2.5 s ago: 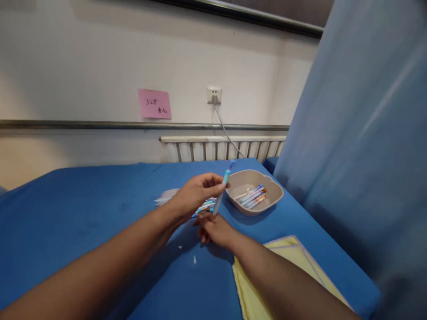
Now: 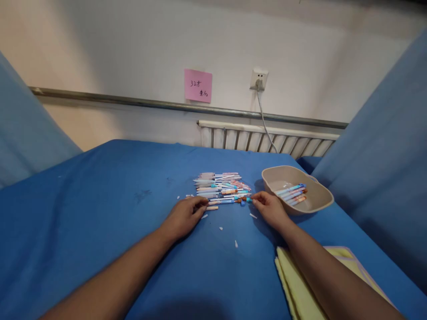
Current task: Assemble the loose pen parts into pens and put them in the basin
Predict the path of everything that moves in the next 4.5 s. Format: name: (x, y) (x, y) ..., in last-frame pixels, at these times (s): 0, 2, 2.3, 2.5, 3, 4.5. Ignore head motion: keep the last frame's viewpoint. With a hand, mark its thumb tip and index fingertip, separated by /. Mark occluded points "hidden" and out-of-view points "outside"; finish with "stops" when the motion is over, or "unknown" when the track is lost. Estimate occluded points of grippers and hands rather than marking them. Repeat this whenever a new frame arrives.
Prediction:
peach pen grip section: (209, 208) (209, 208) (209, 208) (209, 208) (211, 212) (199, 199)
right hand: (253, 201)/(251, 200) (243, 212)/(242, 213) (244, 212)/(244, 211) (243, 211)/(246, 212) (246, 207)/(245, 207) (243, 210)/(241, 208)

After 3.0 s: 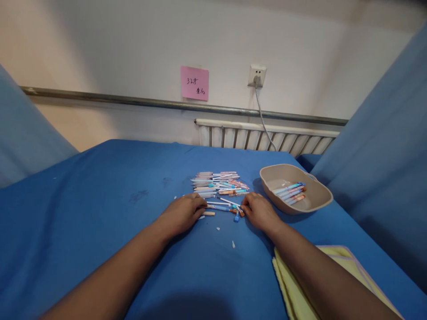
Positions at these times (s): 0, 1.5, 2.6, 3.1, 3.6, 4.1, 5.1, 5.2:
peach pen grip section: (207, 213) (193, 201) (204, 207) (168, 187) (184, 195) (197, 203) (203, 208) (201, 208)
white ink refill: (230, 202) (231, 205) (235, 199) (239, 210) (249, 205) (241, 203) (234, 212) (236, 211)
left hand: (205, 209)/(208, 210) (202, 195)/(203, 198) (216, 204)/(213, 205) (181, 192)/(180, 189) (190, 197)/(189, 199) (214, 206)/(212, 208) (221, 213)/(219, 214) (219, 211)/(218, 213)
right hand: (244, 206)/(243, 207) (241, 209)/(239, 208) (251, 200)/(248, 202) (249, 197)/(249, 205) (255, 191)/(256, 199) (249, 196)/(249, 196) (242, 204)/(241, 204) (244, 203)/(243, 203)

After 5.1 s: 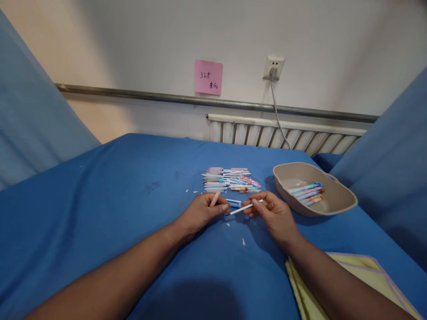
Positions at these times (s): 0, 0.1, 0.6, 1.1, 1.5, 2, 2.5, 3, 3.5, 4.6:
peach pen grip section: (215, 199) (213, 198) (213, 198) (215, 198) (212, 197) (212, 193) (218, 202) (233, 224) (239, 224) (199, 189)
white ink refill: (245, 207) (247, 205) (254, 200) (251, 201) (245, 208) (249, 203) (247, 205) (246, 216) (244, 221) (204, 174)
left hand: (231, 207)/(229, 208) (230, 205)/(228, 207) (230, 205)/(227, 207) (231, 207)/(229, 208) (229, 204)/(227, 206) (222, 201)/(224, 198) (223, 204)/(227, 202) (243, 229)/(242, 237) (244, 217)/(247, 229) (205, 181)/(209, 182)
right hand: (254, 199)/(253, 199) (256, 198)/(255, 199) (262, 194)/(261, 194) (258, 195)/(257, 196) (244, 207)/(245, 214) (250, 204)/(247, 209) (247, 206)/(246, 210) (247, 211)/(239, 204) (251, 209)/(237, 205) (251, 210)/(247, 208)

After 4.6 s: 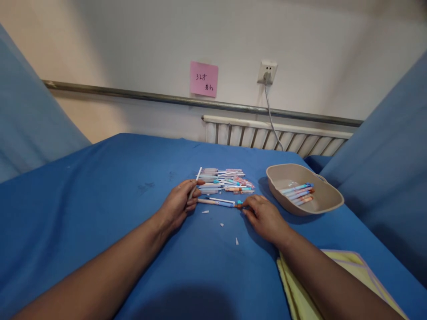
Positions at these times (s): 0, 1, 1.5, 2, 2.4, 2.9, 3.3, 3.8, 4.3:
peach pen grip section: (193, 190) (196, 190) (203, 213) (205, 215) (204, 213) (206, 215) (204, 216) (215, 208) (218, 210)
white ink refill: (198, 175) (199, 177) (215, 192) (215, 191) (216, 189) (216, 190) (218, 193) (225, 199) (226, 204)
orange patterned pen barrel: (233, 189) (233, 189) (233, 189) (233, 189) (233, 189) (230, 193) (237, 187) (242, 193) (240, 196)
left hand: (199, 182)/(203, 184) (200, 183)/(204, 184) (215, 197)/(221, 199) (214, 198)/(221, 199) (216, 197)/(220, 198) (216, 197)/(221, 199) (218, 201)/(222, 203) (223, 206)/(226, 210) (226, 211)/(227, 216)
right hand: (245, 211)/(240, 209) (247, 202)/(243, 193) (251, 200)/(251, 201) (249, 202)/(247, 202) (248, 201)/(246, 201) (235, 195)/(236, 195) (244, 189)/(241, 194) (248, 189)/(246, 197) (243, 198)/(242, 195)

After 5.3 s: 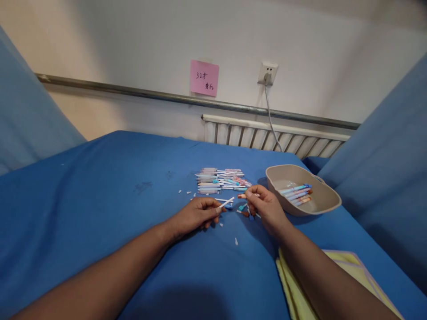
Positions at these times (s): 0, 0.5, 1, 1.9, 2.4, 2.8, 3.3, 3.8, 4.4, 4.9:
peach pen grip section: (216, 210) (217, 213) (220, 217) (219, 217) (221, 217) (221, 214) (216, 207) (213, 204) (219, 216) (220, 213)
orange patterned pen barrel: (248, 196) (246, 199) (236, 210) (232, 212) (234, 212) (237, 207) (250, 192) (243, 197) (234, 211) (237, 207)
left hand: (226, 210)/(225, 216) (226, 214)/(227, 219) (228, 221)/(230, 221) (228, 221)/(227, 220) (230, 219)/(229, 218) (228, 215)/(228, 219) (223, 208)/(221, 214) (220, 204)/(220, 209) (226, 219)/(228, 216) (226, 216)/(228, 220)
right hand: (246, 192)/(246, 196) (242, 197)/(244, 201) (233, 211)/(233, 212) (232, 214)/(229, 217) (231, 216)/(229, 216) (234, 210)/(237, 209) (252, 189)/(251, 194) (244, 195)/(243, 199) (232, 212)/(229, 214) (235, 209)/(233, 211)

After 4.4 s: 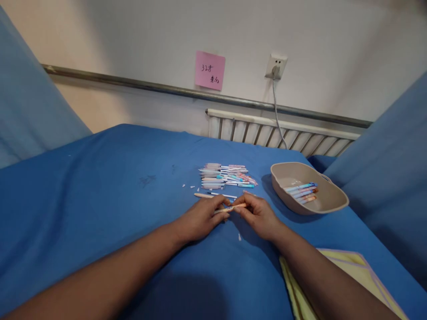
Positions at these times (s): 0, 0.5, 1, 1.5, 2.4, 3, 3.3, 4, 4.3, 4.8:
peach pen grip section: (223, 211) (224, 208) (219, 198) (219, 197) (213, 199) (213, 202) (219, 208) (220, 207) (221, 206) (225, 206)
orange patterned pen barrel: (239, 206) (242, 203) (258, 190) (251, 196) (245, 207) stops
pink patterned pen barrel: hidden hidden hidden hidden (249, 188) (243, 194) (240, 201) stops
left hand: (230, 214)/(232, 211) (230, 210)/(232, 215) (227, 199)/(224, 203) (227, 199)/(224, 203) (221, 199)/(220, 204) (222, 201)/(222, 207) (227, 211)/(227, 212) (230, 210)/(230, 208) stops
right hand: (236, 208)/(233, 209) (239, 205)/(237, 206) (257, 189)/(256, 190) (257, 195)/(255, 195) (253, 195)/(247, 193) (251, 192)/(248, 190) (242, 201)/(241, 197) (240, 201)/(241, 199) (239, 202)/(241, 202) (239, 201)/(241, 208)

